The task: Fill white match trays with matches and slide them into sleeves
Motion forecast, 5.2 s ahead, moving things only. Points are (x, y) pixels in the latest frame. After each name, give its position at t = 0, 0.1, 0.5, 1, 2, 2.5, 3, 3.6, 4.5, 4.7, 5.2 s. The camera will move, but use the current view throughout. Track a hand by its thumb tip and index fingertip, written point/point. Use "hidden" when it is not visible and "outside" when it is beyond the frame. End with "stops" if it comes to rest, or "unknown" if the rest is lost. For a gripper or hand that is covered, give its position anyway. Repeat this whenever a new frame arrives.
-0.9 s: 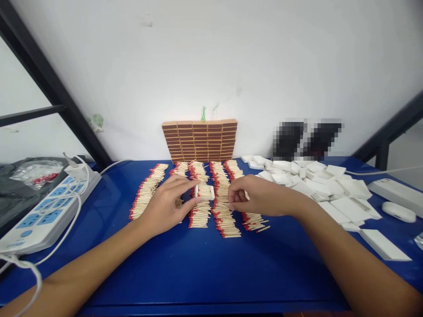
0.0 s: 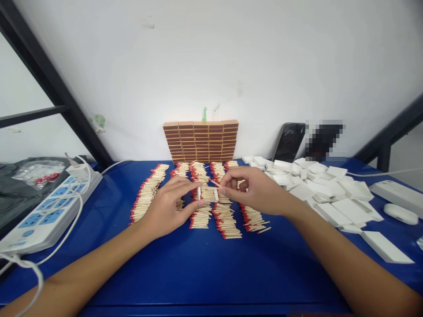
pinch of red-tipped matches: (215, 185) (211, 190) (210, 192) (208, 194) hidden hidden hidden hidden hidden hidden hidden
right hand: (220, 190)/(224, 194) (218, 192)/(222, 197) (217, 191)/(219, 194) (213, 193)/(214, 197) (235, 207)/(238, 208) (232, 195)/(236, 199) (231, 203)/(233, 205) (233, 206)/(234, 209) (235, 212)/(227, 214) (233, 214)/(233, 217) (236, 209)/(237, 211)

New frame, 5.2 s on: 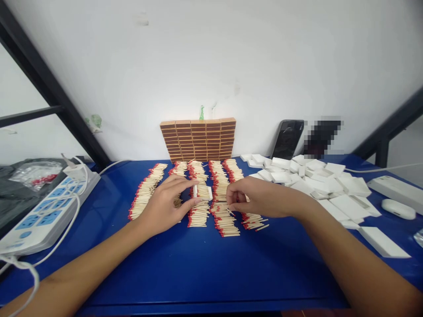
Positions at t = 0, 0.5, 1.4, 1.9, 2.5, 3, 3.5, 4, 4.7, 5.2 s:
pinch of red-tipped matches: (223, 203) (210, 193) (208, 194) (207, 193) (207, 194) hidden hidden hidden hidden hidden
right hand: (234, 208)/(235, 209) (219, 195)/(222, 199) (214, 192)/(218, 196) (213, 191)/(215, 193) (211, 191)/(215, 194) (213, 188)/(223, 197) (220, 187)/(229, 198) (236, 208)/(232, 211) (242, 204)/(231, 205) (239, 207)/(232, 208)

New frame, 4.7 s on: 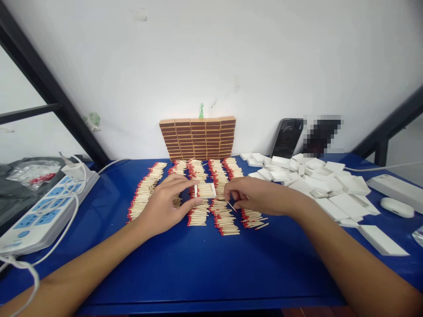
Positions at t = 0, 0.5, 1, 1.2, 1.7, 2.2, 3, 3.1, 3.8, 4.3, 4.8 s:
white match tray: (206, 190) (205, 191) (206, 191) (206, 191) (206, 191) (205, 190) (204, 191) (203, 191) (208, 197) stops
pinch of red-tipped matches: hidden hidden hidden hidden hidden (221, 208) (221, 202) (222, 200) (210, 195) stops
right hand: (241, 203)/(231, 204) (239, 206)/(231, 207) (239, 205)/(238, 209) (238, 198)/(237, 202) (227, 208)/(224, 208) (224, 212)/(224, 210) (227, 205)/(232, 207) (227, 204)/(232, 206) (217, 196)/(221, 198) (214, 197)/(216, 199) (211, 197)/(214, 199)

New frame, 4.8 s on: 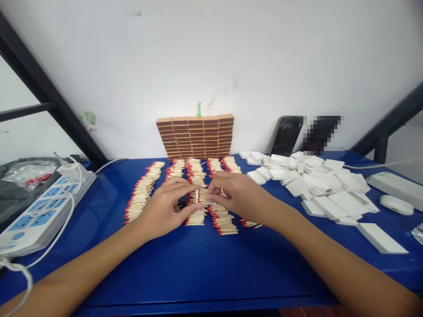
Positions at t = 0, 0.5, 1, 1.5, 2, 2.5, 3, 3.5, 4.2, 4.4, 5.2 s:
white match tray: (206, 196) (206, 197) (201, 189) (201, 190) (201, 191) (204, 195) (205, 196) (205, 196) (202, 191) stops
pinch of red-tipped matches: hidden hidden hidden (218, 206) (218, 200) (206, 191) (205, 193) (204, 194) hidden hidden hidden
left hand: (202, 206)/(204, 189) (202, 206)/(204, 190) (198, 200)/(199, 182) (199, 200)/(198, 184) (198, 200)/(198, 184) (200, 204)/(202, 187) (202, 206)/(203, 188) (202, 206)/(204, 189) (200, 201)/(198, 184) stops
right hand: (209, 196)/(212, 198) (207, 195)/(214, 198) (222, 198)/(225, 201) (229, 208)/(229, 212) (225, 201)/(228, 203) (215, 192)/(217, 197) (211, 194)/(212, 196) (209, 195)/(211, 198) (233, 208)/(231, 210) (234, 208)/(231, 209) (227, 211)/(230, 215)

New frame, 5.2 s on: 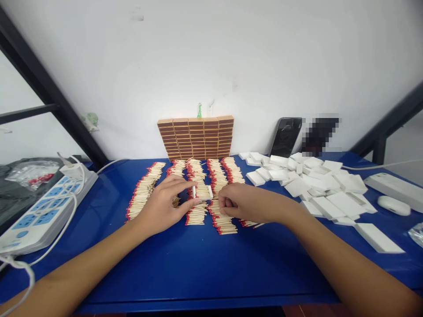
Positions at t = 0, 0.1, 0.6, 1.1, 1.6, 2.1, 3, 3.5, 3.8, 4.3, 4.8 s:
pinch of red-tipped matches: (217, 210) (218, 209) (208, 195) (204, 195) (203, 194) hidden hidden hidden hidden hidden hidden
pinch of red-tipped matches: hidden hidden hidden hidden hidden hidden (216, 202) (214, 192) (207, 193) stops
right hand: (227, 211)/(230, 215) (227, 211)/(230, 214) (215, 196)/(220, 200) (211, 197)/(212, 201) (208, 196)/(210, 198) (221, 200)/(222, 201) (225, 205)/(224, 206) (218, 193)/(223, 197) (213, 195)/(218, 198) (212, 196)/(215, 199) (212, 195)/(213, 197)

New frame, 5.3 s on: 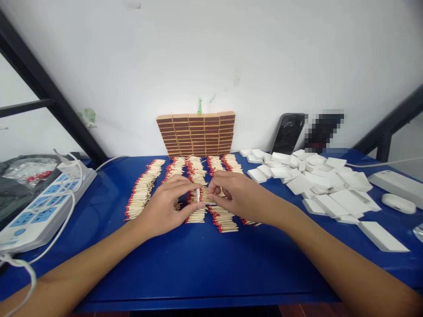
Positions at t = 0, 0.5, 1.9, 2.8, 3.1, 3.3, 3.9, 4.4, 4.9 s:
white match tray: (207, 195) (207, 195) (206, 192) (206, 192) (205, 192) (204, 190) (199, 186) (187, 170) (193, 173)
orange matchbox sleeve: (227, 114) (227, 114) (227, 114) (227, 114) (227, 114) (227, 114) (224, 113) (225, 133) (213, 167)
left hand: (203, 204)/(204, 187) (203, 205)/(204, 187) (202, 201)/(203, 183) (201, 201)/(203, 182) (200, 202)/(204, 183) (197, 200)/(202, 181) (195, 196)/(196, 178) (186, 181)/(183, 166) (189, 182)/(186, 167)
right hand: (211, 195)/(214, 199) (210, 194)/(213, 199) (212, 186)/(215, 190) (206, 183)/(208, 189) (204, 184)/(207, 190) (208, 175)/(210, 182) (226, 112)/(234, 119) (236, 117)/(239, 129) (219, 162)/(223, 176)

